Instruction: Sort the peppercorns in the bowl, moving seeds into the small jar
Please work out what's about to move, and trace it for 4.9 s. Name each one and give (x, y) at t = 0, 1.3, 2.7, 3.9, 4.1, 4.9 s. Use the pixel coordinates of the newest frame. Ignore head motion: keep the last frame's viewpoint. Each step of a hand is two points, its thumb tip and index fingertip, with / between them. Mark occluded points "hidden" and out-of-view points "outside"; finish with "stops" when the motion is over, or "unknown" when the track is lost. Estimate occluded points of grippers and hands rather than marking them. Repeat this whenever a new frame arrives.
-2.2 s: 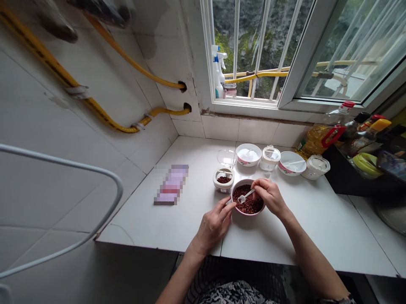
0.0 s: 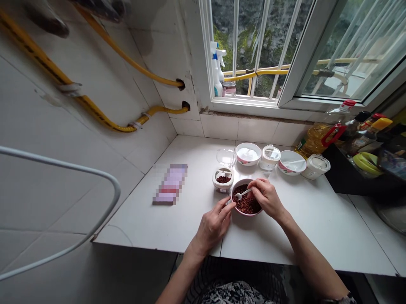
small white plastic spoon: (244, 193) (246, 192) (247, 191) (246, 190) (244, 193) (239, 175)
right hand: (253, 186)/(248, 191) (256, 184)/(252, 190) (257, 184)/(253, 188) (255, 185)/(250, 189) (253, 185)/(248, 190) (253, 176)/(248, 175)

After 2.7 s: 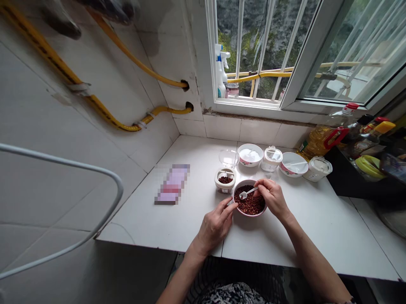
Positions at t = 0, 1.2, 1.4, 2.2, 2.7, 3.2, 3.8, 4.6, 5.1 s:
small white plastic spoon: (249, 192) (248, 191) (246, 193) (241, 175) (251, 187) (248, 192) (249, 192) (249, 192) (247, 195)
right hand: (259, 185)/(255, 189) (256, 186)/(251, 190) (254, 186)/(250, 191) (255, 177)/(250, 176) (260, 182)/(254, 185) (258, 186)/(252, 190) stops

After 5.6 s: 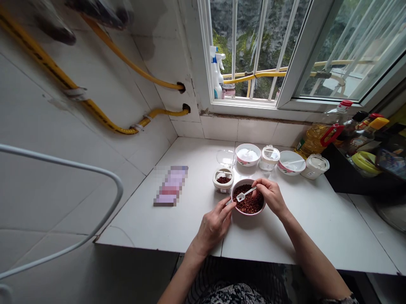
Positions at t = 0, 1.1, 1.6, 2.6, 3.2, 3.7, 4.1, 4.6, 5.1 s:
small white plastic spoon: (247, 193) (232, 177) (247, 196) (247, 194) (246, 194) (246, 189) (235, 174) (250, 193) (250, 194)
right hand: (256, 185)/(252, 188) (244, 181)/(235, 181) (255, 187)/(250, 192) (255, 187)/(250, 191) (254, 186)/(251, 190) (256, 182)/(253, 184) (246, 176)/(241, 176) (258, 184)/(254, 189) (257, 186)/(254, 191)

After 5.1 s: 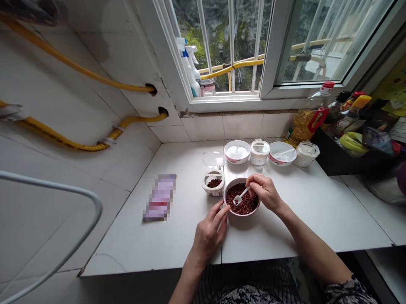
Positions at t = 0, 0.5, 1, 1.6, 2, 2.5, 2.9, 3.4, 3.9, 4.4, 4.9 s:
small white plastic spoon: (243, 193) (243, 190) (221, 182) (242, 199) (246, 193) (232, 180) (224, 181) (245, 197) (247, 193) stops
right hand: (250, 183)/(247, 189) (250, 180)/(247, 184) (231, 182)/(223, 185) (248, 188)/(245, 196) (253, 182)/(251, 187) (244, 173)/(242, 175) (235, 182)/(227, 186) (249, 186)/(247, 194) (251, 182)/(248, 187) (248, 185)/(245, 190) (250, 183)/(247, 187)

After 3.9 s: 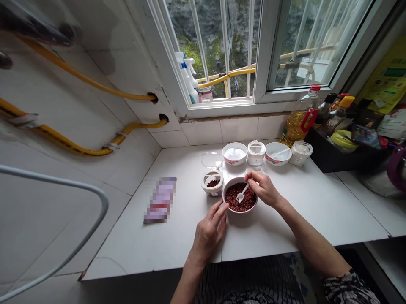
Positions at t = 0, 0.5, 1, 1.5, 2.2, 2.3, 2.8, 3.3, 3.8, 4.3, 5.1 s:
small white plastic spoon: (244, 191) (242, 193) (243, 192) (241, 188) (219, 178) (221, 177) (238, 188) (237, 190) (237, 187) (237, 180) (238, 182)
right hand: (248, 180)/(245, 185) (246, 183)/(243, 189) (247, 181)/(245, 185) (246, 177)/(245, 179) (227, 179)/(221, 181) (231, 175)/(227, 176) (242, 178)/(241, 181) (241, 179)/(240, 183) (241, 177)/(240, 182) (243, 172)/(243, 174) (247, 174)/(242, 178)

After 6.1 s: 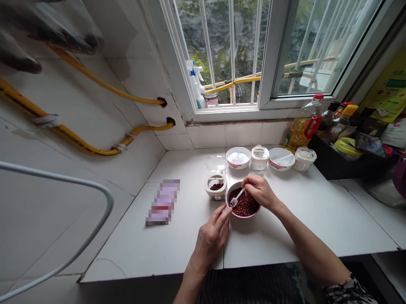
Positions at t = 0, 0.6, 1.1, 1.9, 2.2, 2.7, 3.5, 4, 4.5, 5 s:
small white plastic spoon: (239, 195) (241, 193) (237, 183) (239, 194) (240, 191) (241, 192) (227, 180) (241, 194) stops
right hand: (246, 185)/(243, 191) (248, 183)/(244, 189) (246, 176)/(245, 177) (246, 185)/(241, 190) (248, 182)/(244, 187) (248, 183)/(243, 188) (238, 179)/(233, 181) (249, 184)/(245, 189) stops

